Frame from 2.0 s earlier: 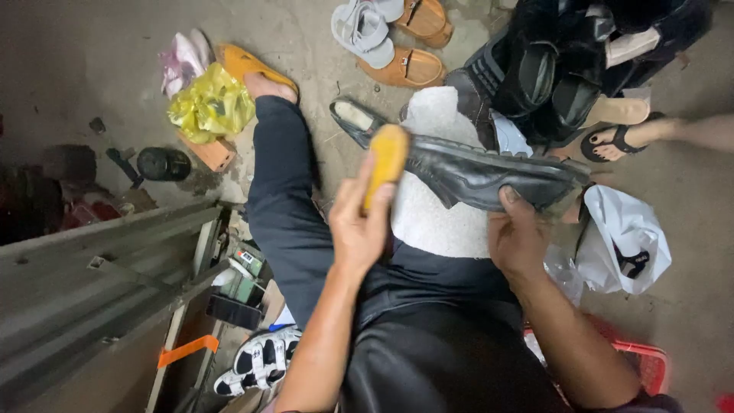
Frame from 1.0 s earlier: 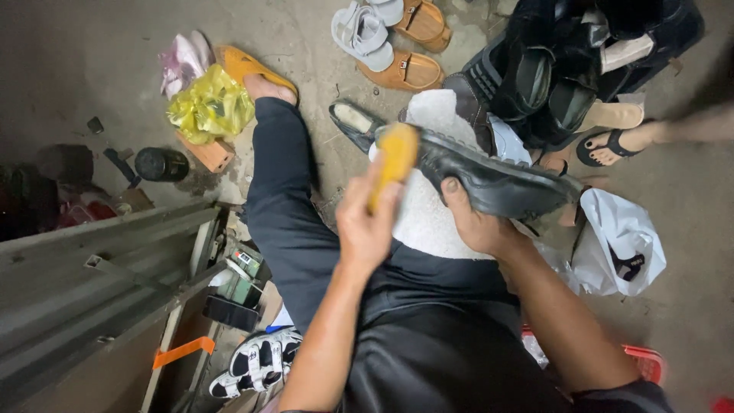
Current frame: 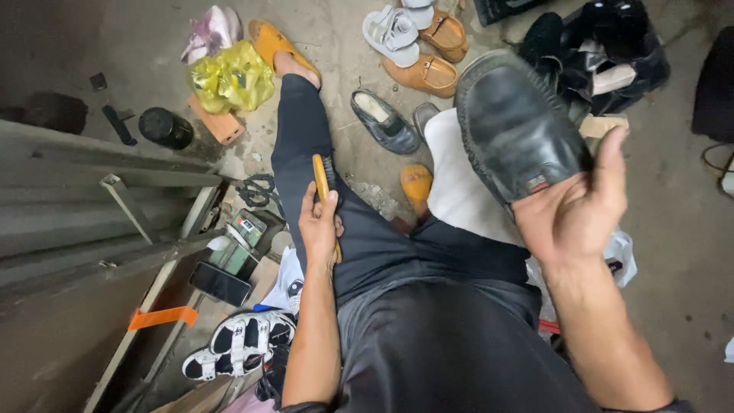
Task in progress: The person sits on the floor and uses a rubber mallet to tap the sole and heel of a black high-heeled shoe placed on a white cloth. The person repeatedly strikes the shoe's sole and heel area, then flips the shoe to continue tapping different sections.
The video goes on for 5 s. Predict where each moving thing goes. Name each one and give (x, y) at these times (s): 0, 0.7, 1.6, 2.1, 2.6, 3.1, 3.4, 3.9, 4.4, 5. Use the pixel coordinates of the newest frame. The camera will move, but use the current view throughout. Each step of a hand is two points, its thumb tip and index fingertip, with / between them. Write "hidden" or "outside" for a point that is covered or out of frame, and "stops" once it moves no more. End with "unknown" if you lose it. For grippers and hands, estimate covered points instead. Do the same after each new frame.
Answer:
black leather loafer: (522, 135) (407, 145) (415, 121) (393, 101) (406, 95) stops
yellow wooden shoe brush: (326, 197) (320, 218) (311, 186) (308, 185) (307, 189) (269, 380) (292, 387) (233, 369) (257, 361) (315, 318)
left hand: (332, 193)/(314, 183) (329, 213)/(310, 201) (309, 173)/(314, 176) (309, 178)/(307, 175) (323, 191)/(298, 187) (285, 379)/(274, 389) (308, 376)/(306, 381) (244, 347)/(247, 354) (256, 343)/(265, 346) (328, 319)/(322, 331)
right hand: (621, 128)/(518, 96) (461, 108)/(426, 119) (436, 85)/(427, 95) (395, 78)/(400, 87) (436, 132)/(435, 130) (420, 128)/(408, 120) (358, 164)/(355, 133) (359, 163)/(363, 131) (361, 158)/(366, 127) (374, 157)/(378, 124)

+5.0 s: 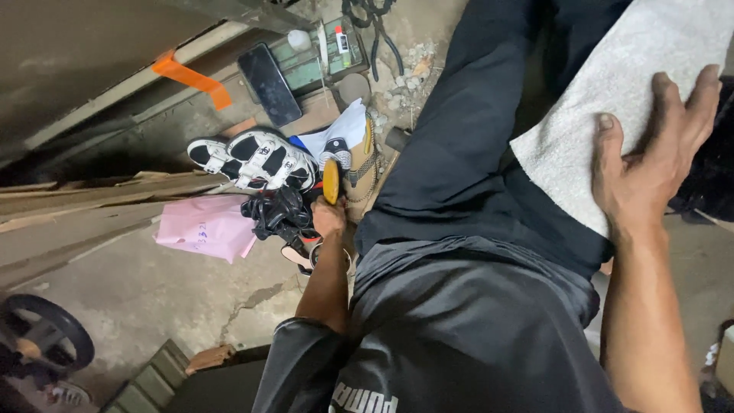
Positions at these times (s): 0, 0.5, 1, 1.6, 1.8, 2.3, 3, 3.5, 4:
yellow wooden shoe brush: (330, 186) (331, 178) (339, 133) (567, 112) (430, 60) (361, 128) (360, 125) (360, 125) hidden
high-heeled sandal with tan sole and black heel: (337, 164) (340, 154) (362, 96) (661, 120) (725, 122) outside outside (722, 99) (728, 84)
rubber mallet with wooden handle: (397, 140) (397, 140) (397, 140) (397, 140) (397, 140) (397, 140) hidden hidden (389, 107)
left hand: (343, 196)/(329, 201) (341, 196)/(324, 189) (365, 149)/(351, 158) (588, 160)/(572, 159) (447, 97)/(440, 91) (360, 144)/(356, 142) (402, 159)/(415, 139) (421, 145)/(417, 140) (381, 124)/(381, 122)
right hand: (607, 119)/(661, 80) (611, 109)/(662, 71) (649, 117)/(683, 86) (662, 178)/(706, 153) (679, 185)/outside outside (720, 144)/outside (695, 148)/outside (728, 131)/outside

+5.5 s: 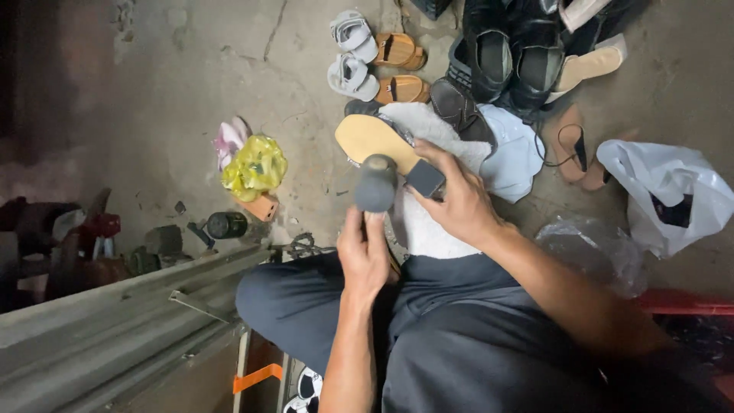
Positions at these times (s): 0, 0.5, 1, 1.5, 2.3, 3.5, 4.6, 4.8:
high-heeled sandal with tan sole and black heel: (390, 151) (367, 149) (322, 152) (341, 152) (374, 155) (395, 158) (366, 170) (367, 173)
rubber mallet with wooden handle: (375, 187) (323, 204) (315, 177) (286, 177) (309, 175) (293, 184) (300, 192) (325, 179)
left hand: (370, 215)/(376, 215) (339, 222)/(357, 239) (319, 203)/(320, 186) (296, 205)/(305, 226) (319, 199)/(326, 222) (305, 208)/(319, 224) (304, 217)/(321, 232) (325, 206)/(326, 188)
right hand: (409, 189)/(416, 148) (399, 182)/(391, 147) (348, 175)/(340, 154) (380, 184)/(363, 154) (411, 181)/(403, 154) (432, 180)/(421, 149) (416, 175)/(384, 157) (422, 176)/(387, 161)

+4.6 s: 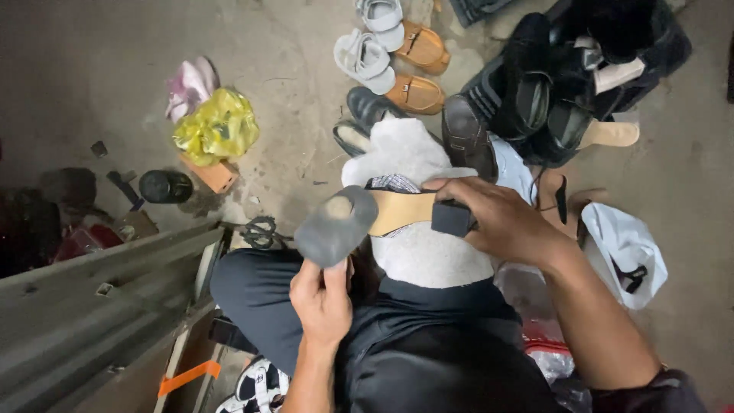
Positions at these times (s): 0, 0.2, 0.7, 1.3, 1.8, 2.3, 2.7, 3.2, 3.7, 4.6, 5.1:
high-heeled sandal with tan sole and black heel: (408, 211) (407, 214) (404, 208) (420, 209) (417, 216) (419, 223) (419, 225) (421, 224) (424, 229) (427, 217) (417, 195)
rubber mallet with wooden handle: (336, 227) (370, 219) (380, 213) (375, 214) (372, 186) (379, 193) (358, 192) (376, 202) (387, 208) (381, 208) (362, 192)
left hand: (331, 255)/(346, 275) (359, 248)/(360, 222) (370, 244)/(366, 220) (364, 243)/(364, 223) (365, 210)/(365, 198) (373, 224)/(370, 203) (354, 226)/(364, 233) (367, 232)/(361, 213) (378, 237)/(371, 217) (370, 240)/(366, 209) (352, 230)/(349, 201)
right hand: (465, 233)/(434, 204) (470, 235)/(434, 208) (457, 226)/(429, 194) (432, 179)/(427, 135) (416, 188)/(406, 148) (411, 198)/(402, 153) (414, 200)/(408, 155) (417, 199)/(409, 156) (427, 195)/(417, 156) (428, 185)/(433, 135) (416, 157)/(418, 122)

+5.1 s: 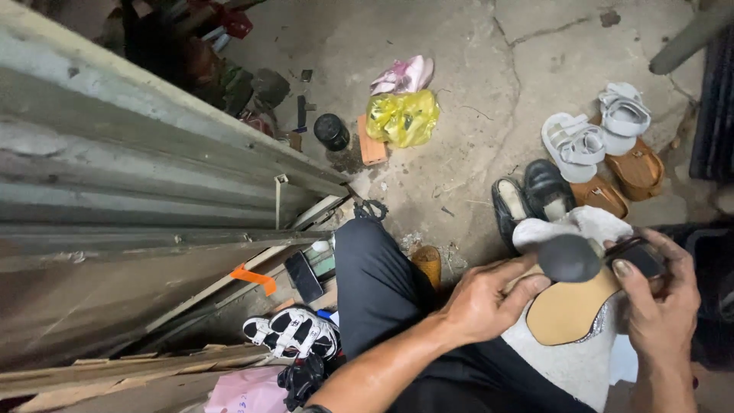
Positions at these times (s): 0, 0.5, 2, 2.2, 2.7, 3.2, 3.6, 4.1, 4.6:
high-heeled sandal with tan sole and black heel: (591, 293) (588, 296) (630, 290) (625, 290) (618, 286) (617, 286) (613, 287) (620, 287) (626, 286)
rubber mallet with wooden handle: (568, 259) (554, 275) (551, 280) (546, 279) (543, 287) (552, 293) (548, 290) (536, 283) (536, 277)
left hand: (540, 283)/(538, 255) (531, 297)/(529, 268) (525, 302)/(533, 271) (522, 300)/(523, 270) (523, 306)/(520, 281) (528, 311)/(529, 283) (524, 311)/(523, 281) (516, 303)/(515, 278) (521, 296)/(519, 275)
right hand: (622, 262)/(644, 234) (615, 265)/(650, 234) (684, 262)/(712, 246) (677, 263)/(709, 249) (665, 263)/(702, 249) (661, 264)/(698, 250) (666, 269)/(700, 254) (667, 266)/(705, 250) (680, 269)/(719, 254)

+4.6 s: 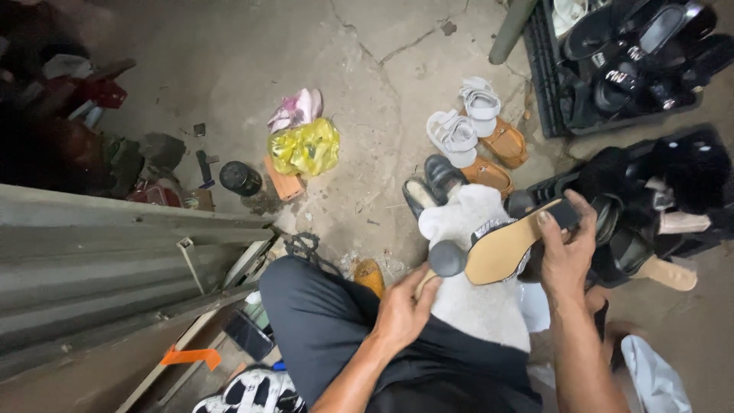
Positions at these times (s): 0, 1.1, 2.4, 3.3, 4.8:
high-heeled sandal with tan sole and black heel: (516, 242) (528, 280) (502, 265) (497, 239) (487, 240)
rubber mallet with wooden handle: (446, 259) (446, 262) (426, 228) (411, 231) (461, 278)
left hand: (438, 280)/(434, 262) (436, 283)/(433, 263) (418, 254)/(420, 261) (413, 259)/(411, 278) (438, 300)/(438, 278)
right hand: (545, 216)/(567, 195) (551, 305)/(556, 283) (510, 296)/(525, 283) (496, 270)/(516, 261) (497, 280)/(512, 264)

